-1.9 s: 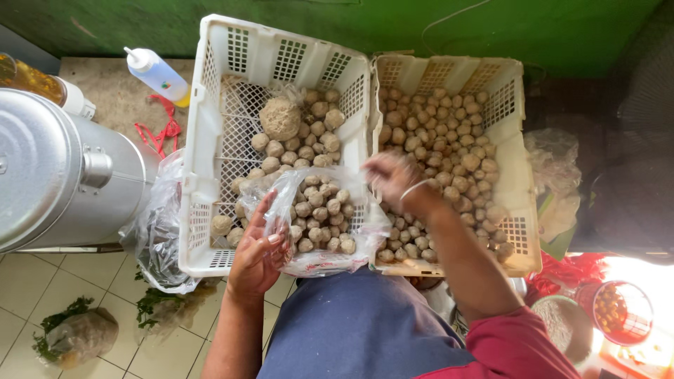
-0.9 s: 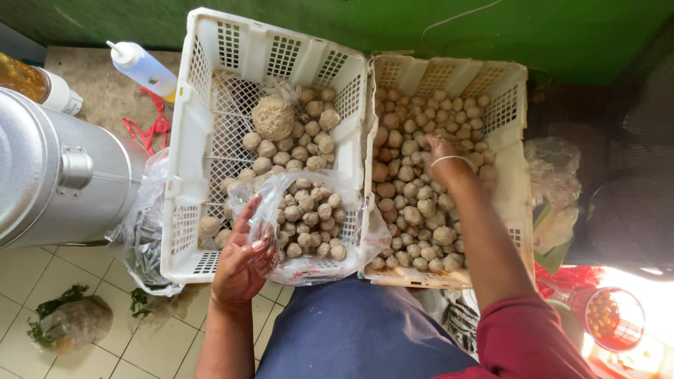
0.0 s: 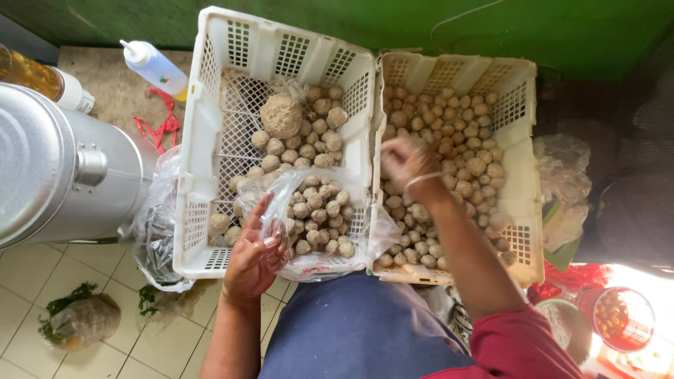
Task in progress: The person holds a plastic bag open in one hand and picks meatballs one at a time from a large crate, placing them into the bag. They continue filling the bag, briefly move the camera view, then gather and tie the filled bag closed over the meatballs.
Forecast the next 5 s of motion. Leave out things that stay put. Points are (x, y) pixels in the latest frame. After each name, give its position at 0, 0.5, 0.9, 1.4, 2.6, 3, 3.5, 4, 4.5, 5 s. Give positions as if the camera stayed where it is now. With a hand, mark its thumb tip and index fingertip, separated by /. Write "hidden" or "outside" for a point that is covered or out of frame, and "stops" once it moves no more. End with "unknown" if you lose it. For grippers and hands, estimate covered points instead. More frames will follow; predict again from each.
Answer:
right hand: (383, 156)/(381, 153) (396, 209)/(391, 199) (401, 142)/(400, 138) (410, 194)/(404, 183) (337, 216)/(327, 197) (416, 169)/(411, 161) (362, 209)/(350, 187) (423, 172)/(422, 164) (328, 227)/(312, 204) (405, 180)/(405, 172)

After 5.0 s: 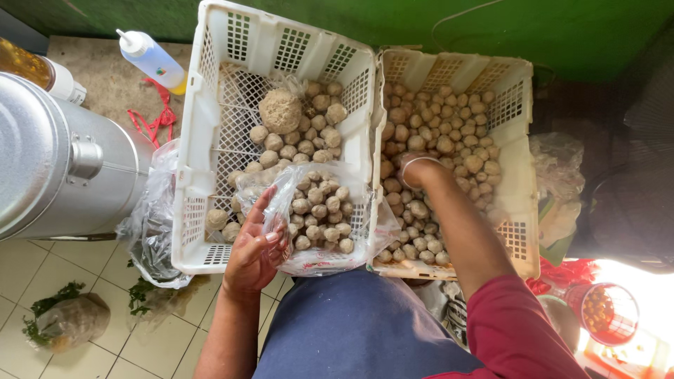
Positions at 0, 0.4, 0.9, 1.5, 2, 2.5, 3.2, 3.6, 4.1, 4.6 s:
left hand: (273, 237)/(273, 188) (275, 238)/(276, 188) (274, 237)/(275, 190) (274, 239)/(276, 192) (275, 235)/(273, 190) (273, 217)/(281, 196) (258, 228)/(265, 201) (252, 231)/(258, 205) (265, 224)/(273, 194) (275, 222)/(284, 194)
right hand: (401, 178)/(401, 170) (418, 165)/(419, 153) (363, 182)/(359, 173) (422, 150)/(421, 144) (415, 183)/(402, 172) (361, 214)/(352, 194) (443, 213)/(429, 202) (405, 213)/(403, 204) (424, 145)/(425, 135) (426, 189)/(407, 172)

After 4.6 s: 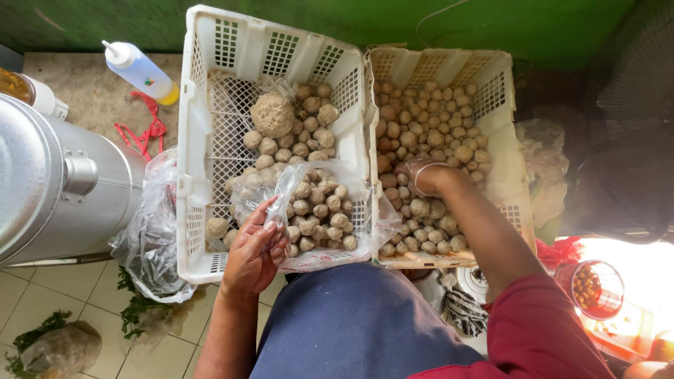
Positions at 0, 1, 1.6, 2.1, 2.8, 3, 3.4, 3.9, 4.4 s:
left hand: (273, 226)/(279, 197) (262, 231)/(265, 200) stops
right hand: (416, 183)/(397, 168) (406, 182)/(396, 175) (345, 184)/(342, 176) (401, 178)/(395, 168) (407, 171)/(394, 161) (401, 173)/(402, 161) (379, 160)/(375, 153) (397, 172)/(397, 163) (399, 184)/(397, 175)

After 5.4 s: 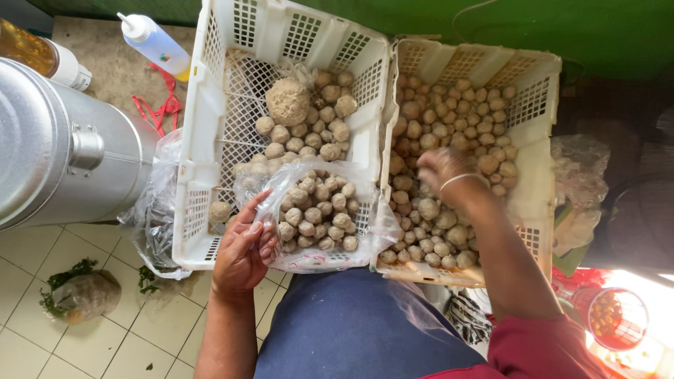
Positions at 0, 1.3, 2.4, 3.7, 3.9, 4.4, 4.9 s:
clear plastic bag of meatballs: (314, 215) (314, 214) (313, 213) (323, 203) (323, 199) (288, 179) (303, 171)
left hand: (258, 227)/(268, 192) (260, 228)/(267, 197) (260, 228)/(268, 194) (275, 220)/(271, 203) (268, 211)/(266, 204) (117, 117)/(123, 119) (284, 125)/(298, 118)
right hand: (416, 176)/(415, 167) (431, 140)/(433, 135) (415, 137)/(414, 127) (371, 222)/(398, 185) (368, 218)/(380, 181) (355, 73)/(340, 75) (307, 133)/(291, 112)

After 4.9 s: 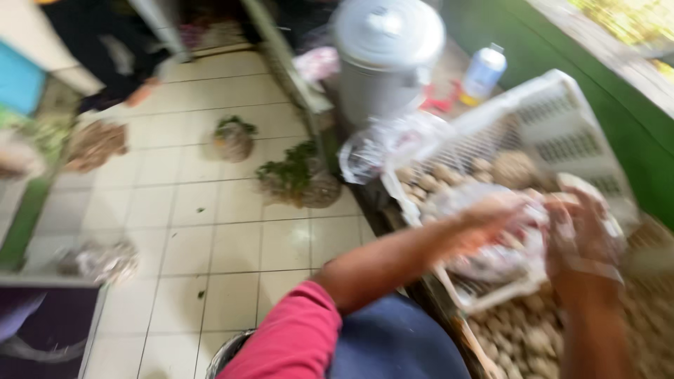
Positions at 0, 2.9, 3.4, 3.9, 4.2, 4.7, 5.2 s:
clear plastic bag of meatballs: (490, 234) (238, 221) (239, 207) stops
left hand: (539, 197)/(547, 203) (232, 200)/(228, 208) (249, 227)/(246, 225) (311, 262)/(309, 262) (353, 233)/(355, 224) (455, 197)/(462, 186) (390, 174)/(393, 166)

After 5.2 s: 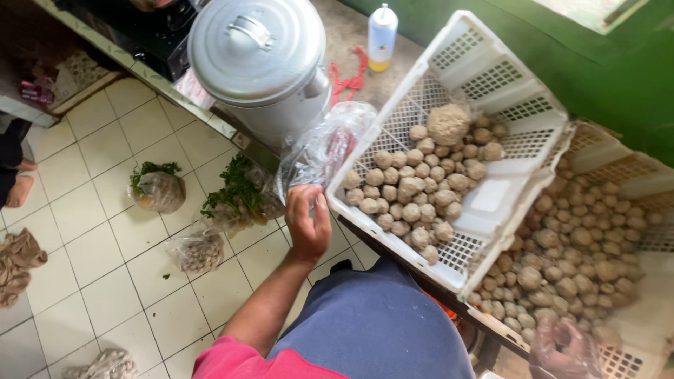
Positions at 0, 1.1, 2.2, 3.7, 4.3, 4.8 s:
crumpled clear plastic bag with red print: (321, 153) (354, 154) (339, 190) (454, 241) (431, 234) (426, 216)
left hand: (325, 196)/(324, 188) (389, 177)/(390, 162) (260, 212)/(267, 205) (413, 221)/(432, 205) (401, 211)/(420, 195) (424, 221)/(429, 179)
right hand: (545, 316)/(562, 324) (384, 185)/(379, 170) (383, 125)/(381, 136) (511, 273)/(550, 270) (458, 233)/(456, 220) (429, 207)/(423, 195)

